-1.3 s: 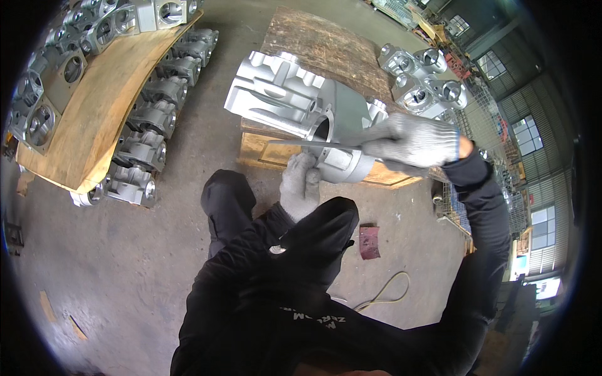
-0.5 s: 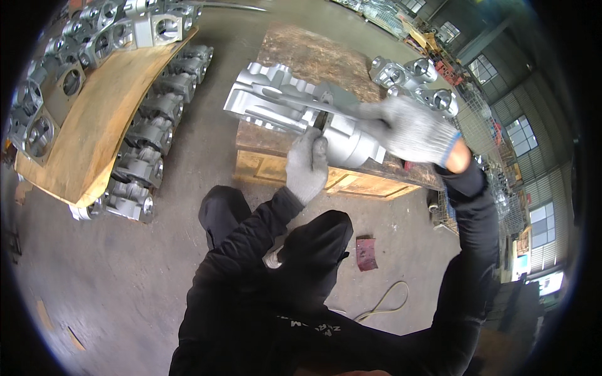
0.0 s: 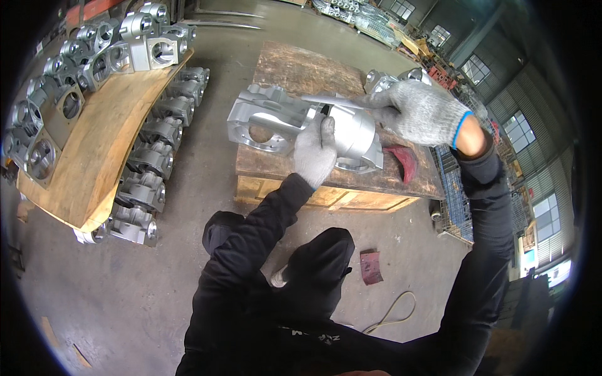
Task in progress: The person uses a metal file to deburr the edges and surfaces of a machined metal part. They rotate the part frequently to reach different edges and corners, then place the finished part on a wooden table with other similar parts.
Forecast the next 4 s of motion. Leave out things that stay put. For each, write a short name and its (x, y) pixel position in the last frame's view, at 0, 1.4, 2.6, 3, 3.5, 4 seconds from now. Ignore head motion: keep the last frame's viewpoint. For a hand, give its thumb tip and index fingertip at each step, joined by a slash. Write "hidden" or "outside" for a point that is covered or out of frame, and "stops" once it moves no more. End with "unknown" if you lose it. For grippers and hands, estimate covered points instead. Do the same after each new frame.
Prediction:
metal hand file with green handle: (356, 103) (336, 68) (343, 80) (359, 94) (343, 105) (353, 120)
left hand: (328, 120)/(328, 121) (248, 120)/(226, 89) (244, 139)/(235, 109) (248, 136)/(237, 108) (249, 136)/(237, 107) (248, 140)/(237, 108)
right hand: (369, 112)/(357, 105) (348, 72)/(351, 72) (375, 89)/(357, 83) (379, 100)/(361, 93) (378, 121)/(363, 112) (376, 137)/(363, 127)

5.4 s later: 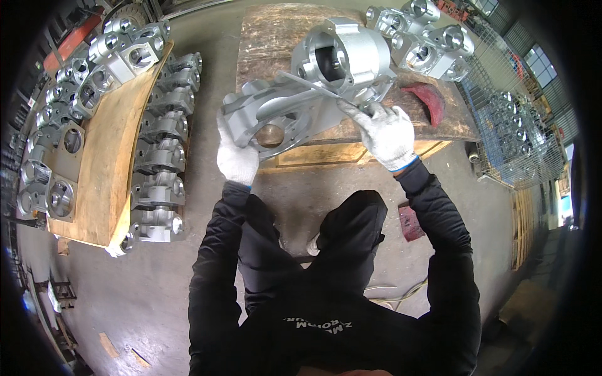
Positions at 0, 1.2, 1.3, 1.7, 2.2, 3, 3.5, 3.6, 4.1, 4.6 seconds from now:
machined silver metal housing: (310, 97) (320, 92) (318, 93) (299, 91) (289, 96) (281, 99) (283, 102) (284, 101) (283, 100) (293, 100)
metal hand file with green handle: (329, 95) (336, 101) (322, 101) (327, 116) (316, 88) (287, 115) (270, 125) (266, 121) (258, 129) (235, 131)
left hand: (250, 140)/(218, 114) (242, 146)/(215, 116) (243, 144)/(215, 114) (251, 142)/(218, 114) (256, 141)/(220, 108) (258, 138)/(224, 108) (269, 136)/(225, 113) (269, 136)/(227, 113) (268, 135)/(228, 113) (265, 134)/(236, 116)
right hand: (372, 126)/(349, 106) (357, 133)/(345, 112) (344, 139)/(337, 118) (331, 140)/(331, 118) (324, 132)/(325, 110) (296, 143)/(294, 121) (284, 147)/(275, 122) (285, 148)/(275, 124) (271, 150)/(262, 128) (264, 162)/(250, 140)

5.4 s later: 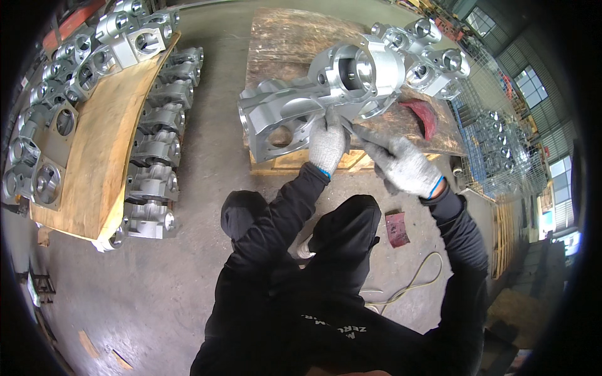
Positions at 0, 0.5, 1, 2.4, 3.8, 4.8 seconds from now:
metal hand file with green handle: (350, 127) (372, 119) (367, 122) hidden (258, 84) (238, 99)
left hand: (330, 106)/(343, 128) (341, 98)/(352, 123) (344, 97)/(355, 119) (265, 132)/(257, 104) (273, 133)/(263, 106) (272, 130)/(232, 109)
right hand: (371, 151)/(361, 139) (381, 133)/(372, 126) (382, 134)/(377, 126) (307, 68)/(318, 68) (266, 84)/(273, 79) (260, 93)/(256, 91)

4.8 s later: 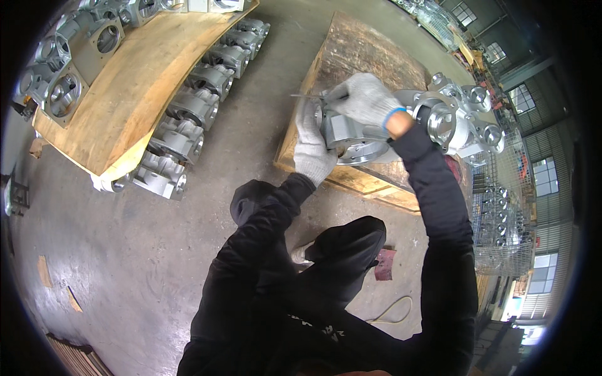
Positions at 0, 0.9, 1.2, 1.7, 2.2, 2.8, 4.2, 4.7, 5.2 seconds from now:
machined silver metal housing: (388, 132) (378, 122) (377, 123) (379, 123) (379, 122) (381, 125) (386, 122) (387, 124) (406, 133)
metal hand file with green handle: (318, 96) (336, 83) (337, 86) (342, 88) (322, 90) (328, 94) (320, 117) (354, 144) (398, 162)
left hand: (333, 138)/(307, 103) (331, 134)/(313, 115) (332, 133)/(314, 116) (326, 132)/(313, 113) (322, 133)/(313, 113) (328, 132)/(314, 115) (318, 131)/(307, 111) (307, 131)/(305, 119) (348, 130)/(364, 107)
right hand: (343, 101)/(337, 97) (352, 91)/(341, 80) (359, 96)/(345, 85) (370, 96)/(355, 85) (348, 85)/(345, 81) (354, 108)/(348, 101) (345, 137)/(338, 126) (358, 179)/(361, 160) (384, 199)/(411, 183)

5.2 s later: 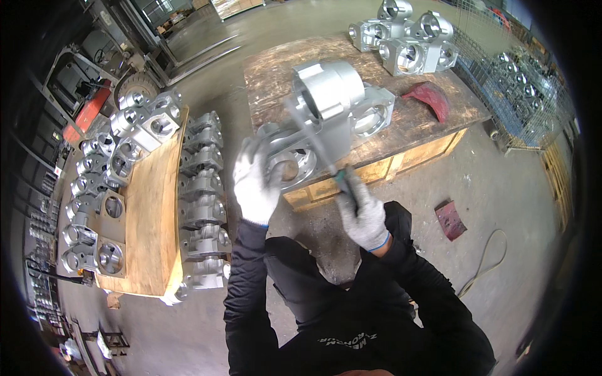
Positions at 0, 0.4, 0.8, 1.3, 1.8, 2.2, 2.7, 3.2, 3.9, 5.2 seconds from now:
machined silver metal housing: (322, 124) (330, 124) (345, 121) (348, 121) (347, 120) (340, 123) (316, 115) (296, 119) (291, 122) (281, 132)
metal hand file with green handle: (325, 157) (394, 134) (355, 137) (376, 102) (388, 121) (396, 84) (404, 114) (366, 82) (254, 71) (238, 102)
left hand: (276, 167)/(267, 144) (286, 149)/(289, 139) (288, 101)/(286, 102) (294, 98)/(296, 105) (294, 97)/(296, 105) (275, 81)/(284, 87) (243, 73)/(252, 81) (234, 73)/(242, 81) (245, 97)/(252, 99) (250, 203)/(245, 201)
right hand: (341, 195)/(350, 164) (396, 165)/(404, 150) (362, 165)/(361, 139) (380, 141)/(381, 119) (390, 144)/(394, 123) (389, 100)/(389, 100) (385, 129)/(386, 128) (375, 112)/(376, 102) (273, 67)/(272, 64) (246, 94)/(253, 87)

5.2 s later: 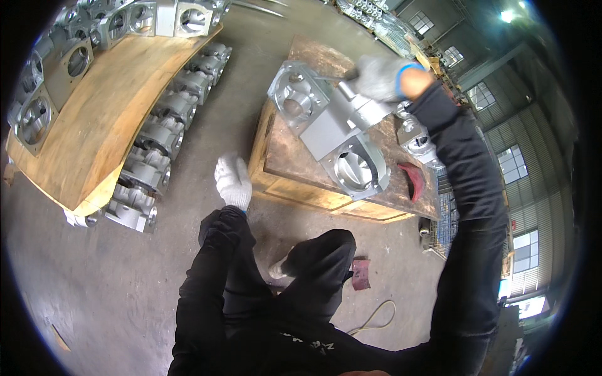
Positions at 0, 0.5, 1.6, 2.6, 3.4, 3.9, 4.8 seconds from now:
machined silver metal housing: (334, 129) (334, 129) (349, 126) (323, 139) (327, 139) (331, 141) (341, 149)
metal hand file with green handle: (339, 78) (368, 68) (398, 97) (340, 104) (313, 93) (325, 91) (320, 76)
left hand: (236, 161)/(230, 156) (279, 132)/(277, 122) (343, 60)/(334, 68) (239, 116)/(246, 110) (248, 97)/(258, 97) (245, 91)/(265, 94) (277, 70)/(281, 75)
right hand: (362, 85)/(357, 81) (393, 93)/(382, 76) (410, 109)/(398, 99) (358, 114)/(361, 126) (342, 110)/(334, 118) (346, 115)/(332, 119) (344, 103)/(336, 96)

